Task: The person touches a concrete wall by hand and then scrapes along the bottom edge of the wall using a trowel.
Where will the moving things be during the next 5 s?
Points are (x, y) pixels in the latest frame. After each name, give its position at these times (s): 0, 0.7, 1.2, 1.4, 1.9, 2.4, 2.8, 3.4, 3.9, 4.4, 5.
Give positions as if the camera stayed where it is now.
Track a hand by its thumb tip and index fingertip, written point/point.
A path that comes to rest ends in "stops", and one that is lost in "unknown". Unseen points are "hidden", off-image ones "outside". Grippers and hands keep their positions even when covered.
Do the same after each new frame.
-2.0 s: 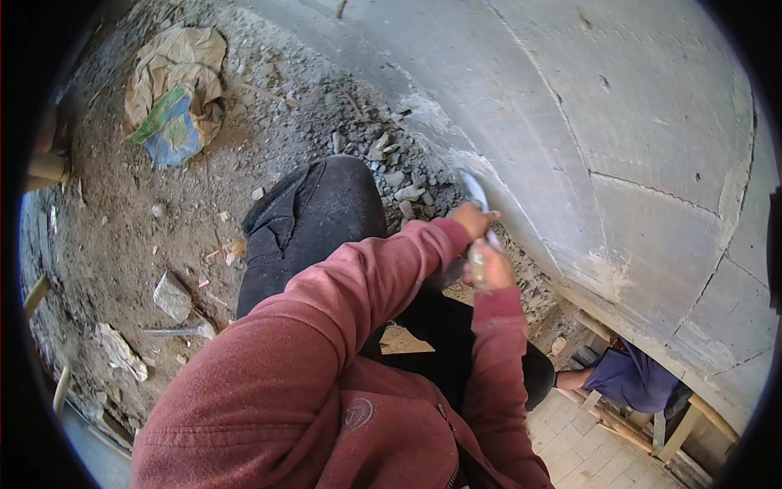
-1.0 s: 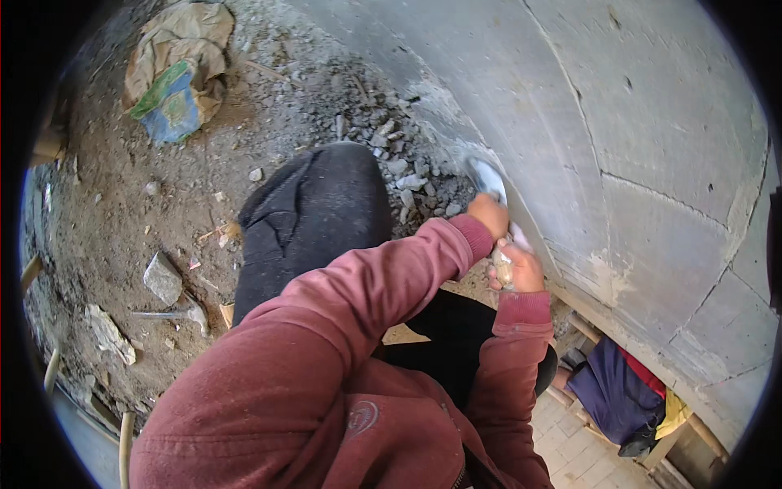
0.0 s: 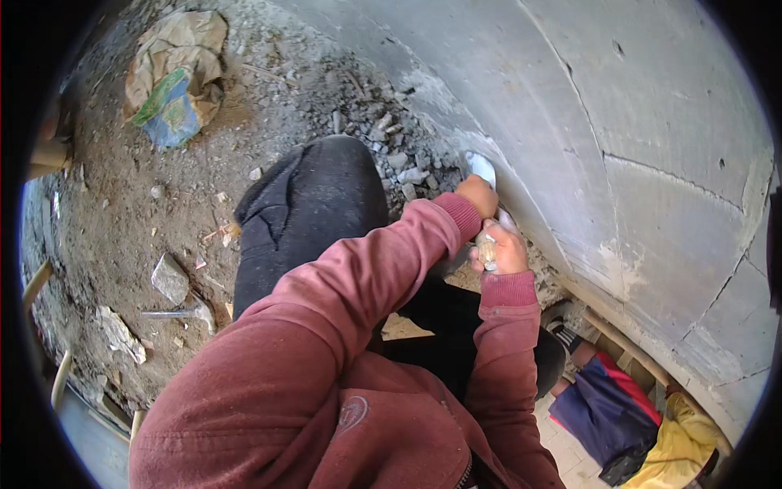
metal trowel with wooden handle: (486, 176) (475, 167) (484, 144) (440, 151) (394, 142) (438, 153) (420, 142) (410, 141) (437, 149) (388, 146) (398, 110)
left hand: (488, 192)/(486, 192) (483, 186)/(472, 169) (547, 273)/(572, 207) (528, 274)/(557, 223) (520, 265)/(552, 225) (526, 266)/(554, 227) (524, 266)/(551, 227) (526, 262)/(551, 223) (522, 267)/(548, 227) (521, 263)/(549, 225) (514, 258)/(538, 226)
right hand: (488, 218)/(483, 205) (474, 220)/(478, 196) (446, 178)/(458, 163) (438, 188)/(446, 179) (426, 176)/(430, 170) (433, 182)/(442, 178) (436, 184)/(442, 175) (431, 179)/(438, 171) (440, 186)/(446, 177) (411, 185)/(421, 173) (387, 148)/(400, 138)

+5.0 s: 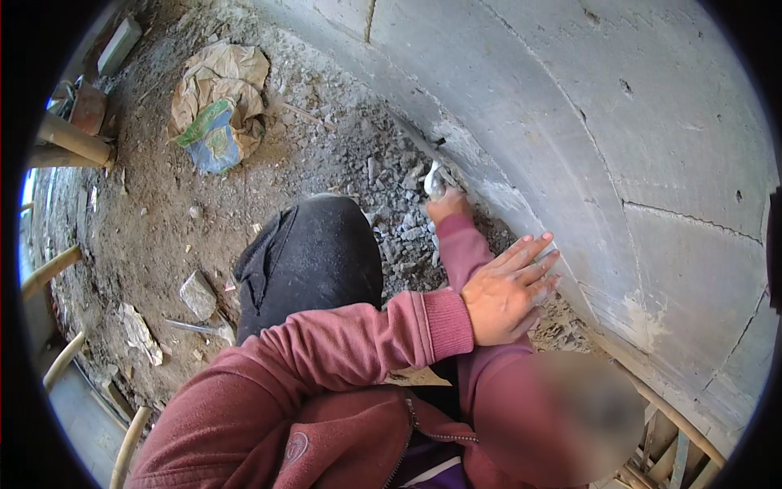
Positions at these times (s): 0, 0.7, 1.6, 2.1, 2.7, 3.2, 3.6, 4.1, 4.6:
metal trowel with wooden handle: (430, 159) (410, 134) (389, 116) (418, 135) (454, 152) (511, 190) (538, 186) (534, 225) (518, 212)
left hand: (533, 311)/(558, 279) (526, 303)/(546, 271) (536, 298)/(554, 271) (542, 299)/(556, 274) (550, 306)/(567, 280) (560, 289)/(588, 245) (544, 271)/(501, 194) (539, 259)/(517, 223) (536, 250)/(501, 206)
right hand: (419, 196)/(431, 187) (392, 176)/(412, 172) (380, 151)/(400, 159) (418, 168)/(434, 169) (461, 199)/(473, 198) (524, 238)/(525, 235) (544, 272)/(536, 267) (534, 277)/(534, 276) (514, 266)/(517, 250)

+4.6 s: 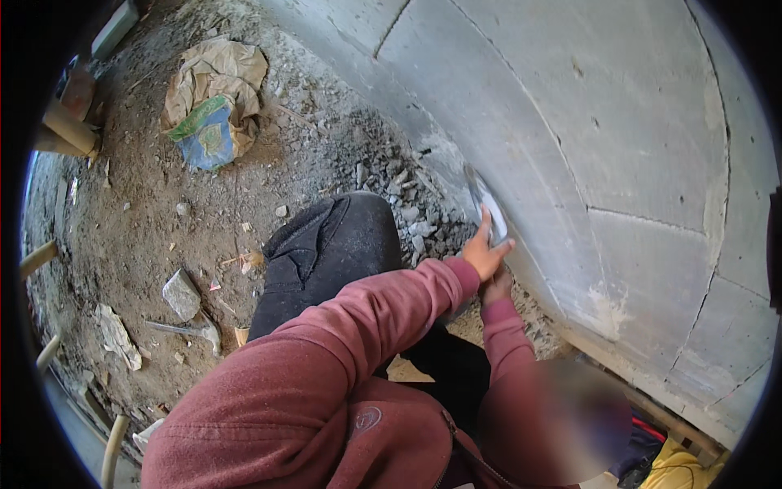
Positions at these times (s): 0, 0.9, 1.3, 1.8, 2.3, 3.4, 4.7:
metal trowel with wooden handle: (492, 216) (499, 222) (493, 219) (493, 215) (501, 225) (416, 188) (459, 185)
left hand: (509, 250)/(477, 211) (506, 244)/(480, 207) (509, 234)/(475, 197) (506, 252)/(475, 214) (514, 255)/(481, 213) (556, 318)/(597, 282) (549, 307)/(589, 274)
right hand: (489, 265)/(491, 251) (492, 249)/(482, 246) (479, 242)/(483, 238) (478, 256)/(483, 250) (485, 254)/(490, 249) (441, 207)/(457, 200) (453, 214)/(470, 209)

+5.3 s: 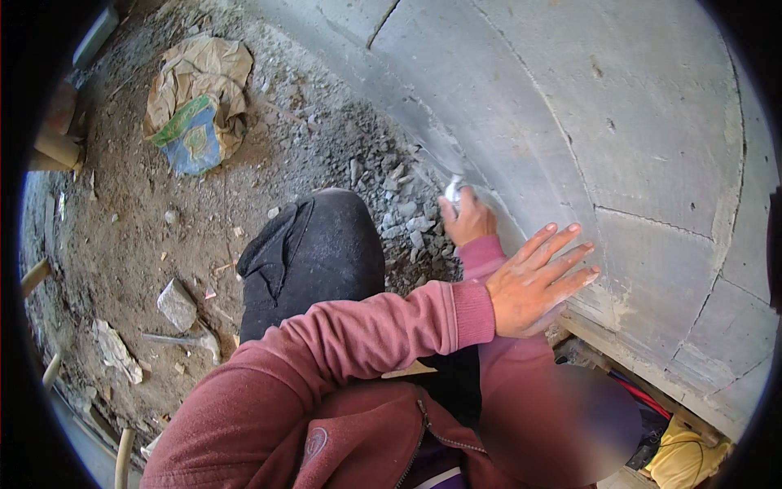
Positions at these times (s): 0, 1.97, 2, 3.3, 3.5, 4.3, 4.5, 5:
metal trowel with wooden handle: (450, 178) (432, 170) (428, 167) (453, 174) (392, 177) (401, 157) (431, 167) (501, 266)
left hand: (553, 303)/(594, 269) (547, 303)/(588, 273) (548, 303)/(588, 271) (550, 301)/(588, 269) (548, 299)/(586, 267) (547, 300)/(586, 267) (546, 304)/(585, 272) (512, 240)/(489, 200)
right hand: (439, 204)/(457, 199) (415, 196)/(434, 190) (411, 198)/(430, 190) (435, 203)/(452, 202) (418, 209)/(434, 207) (412, 196)/(431, 191) (424, 193)/(441, 192) (491, 294)/(502, 288)

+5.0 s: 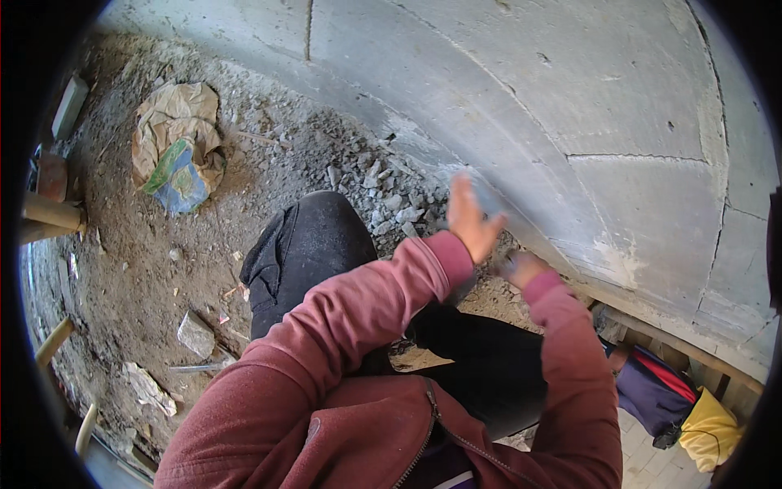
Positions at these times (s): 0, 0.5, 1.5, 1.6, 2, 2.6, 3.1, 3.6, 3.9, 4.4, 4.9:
metal trowel with wooden handle: (499, 242) (524, 256) (520, 273) (519, 261) (503, 247) (475, 217) (482, 212) (483, 202) (483, 197) (468, 196) (461, 194)
left hand: (498, 213)/(466, 176) (491, 179)/(444, 157) (407, 143)/(440, 156) (414, 147)/(442, 160) (504, 221)/(487, 222) (480, 196)/(481, 205) (493, 211)/(493, 212) (513, 213)/(476, 201) (514, 214)/(499, 210) (492, 205)/(486, 208) (484, 213)/(478, 212)
right hand: (493, 272)/(505, 264) (529, 305)/(540, 291) (532, 316)/(541, 304) (531, 310)/(539, 295) (511, 274)/(521, 261) (483, 249)/(497, 241) (493, 278)/(497, 256) (508, 255)/(502, 233) (517, 252)/(507, 234) (490, 243)/(483, 227) (474, 245)/(471, 227)

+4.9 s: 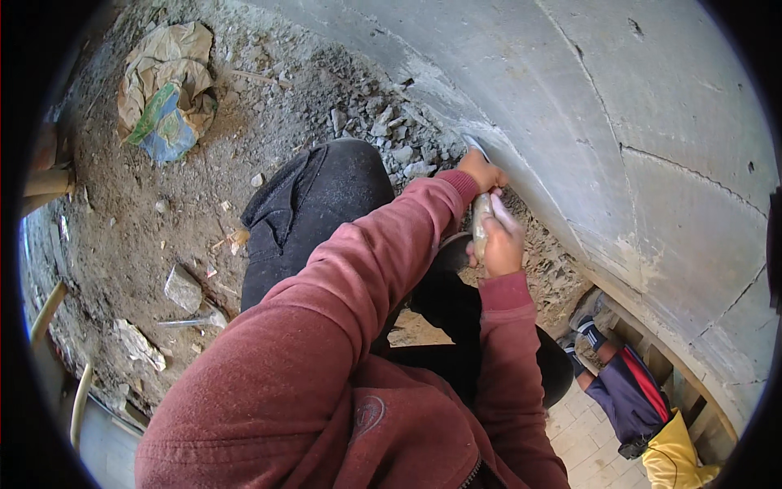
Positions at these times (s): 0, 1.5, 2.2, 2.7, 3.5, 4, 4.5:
metal trowel with wooden handle: (481, 156) (470, 144) (493, 146) (496, 152) (492, 145) (486, 147) (519, 156)
left hand: (503, 180)/(496, 177) (509, 163)/(497, 166) (517, 185)/(502, 173) (520, 182)/(504, 173) (514, 173)/(504, 166) (508, 180)/(472, 145) (529, 169)/(479, 125)
right hand: (491, 218)/(489, 195) (497, 202)/(499, 182) (514, 223)/(512, 200) (510, 231)/(516, 205) (512, 220)/(515, 198) (507, 221)/(509, 199) (528, 211)/(535, 189)

